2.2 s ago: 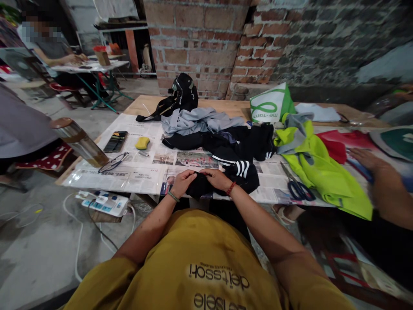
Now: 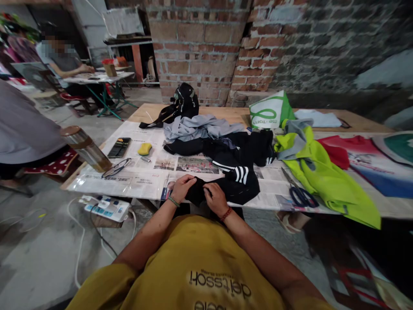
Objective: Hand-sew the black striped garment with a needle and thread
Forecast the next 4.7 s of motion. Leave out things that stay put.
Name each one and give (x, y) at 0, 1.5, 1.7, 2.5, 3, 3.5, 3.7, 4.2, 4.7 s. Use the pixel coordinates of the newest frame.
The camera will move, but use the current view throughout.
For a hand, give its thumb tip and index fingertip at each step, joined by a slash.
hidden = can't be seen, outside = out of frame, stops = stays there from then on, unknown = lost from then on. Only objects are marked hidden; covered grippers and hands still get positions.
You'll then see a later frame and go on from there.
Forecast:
black garment with white stripes: (232, 167) (230, 167) (229, 167) (227, 166) (222, 164) (231, 166) (232, 166) (235, 165) (236, 164)
sewing needle with thread: (205, 184) (197, 180) (196, 180) (199, 174) (231, 151) (226, 180) (228, 184) (234, 185) (248, 193)
left hand: (196, 180)/(195, 182) (196, 180)/(197, 181) (196, 181)/(196, 182) (195, 180)/(195, 183) (195, 180)/(195, 183) (195, 179)/(195, 179) (201, 186)/(203, 177) (210, 207)/(214, 195) (204, 198)/(208, 196)
right hand: (206, 189)/(202, 188) (200, 183)/(197, 184) (198, 182)/(196, 183) (205, 165)/(203, 166) (232, 153)/(231, 154) (229, 179)/(227, 180) (232, 184)/(229, 185) (236, 186)/(233, 186) (253, 194)/(249, 194)

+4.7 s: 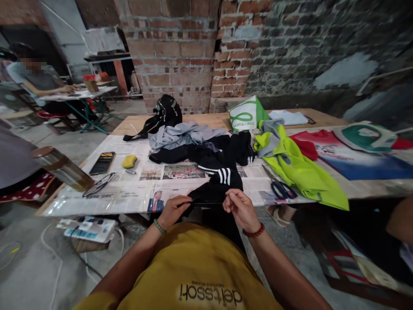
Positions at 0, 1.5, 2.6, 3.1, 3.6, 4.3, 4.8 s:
black garment with white stripes: (216, 167) (208, 167) (207, 141) (207, 155) (203, 153) (203, 160) (203, 160)
sewing needle with thread: (227, 193) (199, 152) (220, 132) (189, 156) (190, 155) (223, 162) (257, 170)
left hand: (189, 204)/(193, 201) (177, 193)/(180, 192) (192, 115)/(190, 118) (151, 174)/(152, 175) (184, 176)/(185, 168) (183, 176)/(183, 168) (179, 170)/(180, 165)
right hand: (231, 193)/(228, 194) (198, 150)/(199, 152) (221, 132)/(219, 133) (190, 157)/(189, 159) (192, 153)/(192, 156) unknown

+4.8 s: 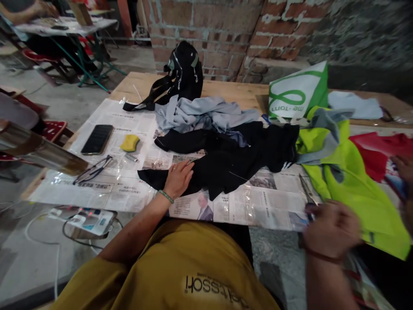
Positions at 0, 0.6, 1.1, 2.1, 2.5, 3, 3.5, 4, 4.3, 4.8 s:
black garment with white stripes: (227, 164) (228, 163) (227, 163) (231, 156) (233, 158) (233, 155) (234, 154) (233, 156) (233, 156) (229, 156)
sewing needle with thread: (316, 207) (243, 165) (242, 166) (218, 181) (216, 188) (222, 177) (231, 172) (231, 173) (232, 172) (239, 169)
left hand: (191, 171)/(194, 163) (192, 179)/(199, 176) (190, 178)/(200, 166) (210, 171)/(214, 165) (203, 185)/(202, 181) (204, 192)/(206, 187) (193, 181)/(194, 178) (145, 169)/(147, 170) (135, 172)/(141, 166) (205, 176)/(209, 176)
right hand: (320, 205)/(306, 204) (243, 165)/(240, 165) (244, 166)/(241, 166) (218, 185)/(212, 185) (218, 195)/(213, 192) (225, 177)/(223, 176) (232, 174)/(230, 174) (232, 173)/(231, 173) (233, 172)/(230, 173) (243, 170)/(238, 168)

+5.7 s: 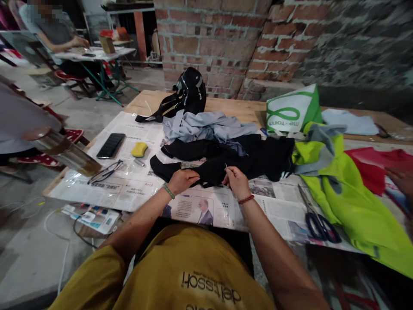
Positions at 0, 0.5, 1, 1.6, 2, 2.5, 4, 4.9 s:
sewing needle with thread: (226, 166) (231, 174) (207, 184) (208, 179) (207, 180) (206, 180) (208, 170) (218, 151)
left hand: (199, 178)/(201, 177) (207, 175)/(208, 175) (203, 173)/(204, 176) (204, 178)/(206, 176) (204, 177)/(205, 177) (204, 179)/(206, 179) stops
right hand: (227, 169)/(225, 171) (230, 177)/(229, 180) (209, 187)/(205, 186) (209, 182)/(205, 182) (208, 183)/(204, 183) (208, 183)/(203, 184) (209, 170)/(207, 173) (217, 150)/(216, 151)

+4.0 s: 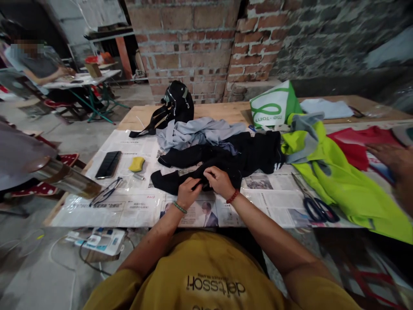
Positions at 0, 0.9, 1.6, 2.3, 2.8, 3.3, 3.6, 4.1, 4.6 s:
black garment with white stripes: (223, 160) (223, 169) (226, 166) stops
sewing needle with thread: (204, 174) (210, 155) (221, 113) (210, 131) (202, 172) (201, 174) stops
right hand: (205, 174)/(204, 177) (209, 154)/(208, 155) (224, 117)/(220, 113) (212, 133)/(207, 132) (207, 173)/(202, 174) (206, 175)/(203, 176) (206, 177)/(200, 179) (200, 176)/(197, 173) (200, 173)/(204, 178)

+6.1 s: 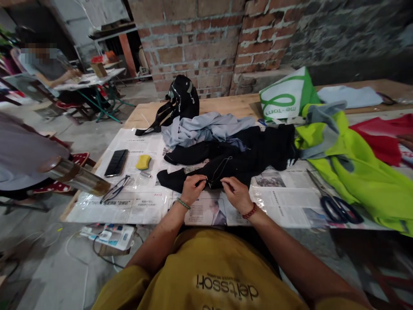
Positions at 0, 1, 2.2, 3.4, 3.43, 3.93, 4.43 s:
black garment with white stripes: (232, 162) (235, 162) (233, 162) (230, 171) (230, 172) (235, 164) (235, 164)
sewing needle with thread: (221, 181) (211, 184) (208, 180) (216, 149) (217, 147) (231, 120) hidden
right hand: (224, 184)/(219, 183) (213, 188)/(210, 186) (211, 181)/(208, 182) (219, 147)/(218, 149) (220, 146)/(218, 147) (230, 123)/(226, 120) unknown

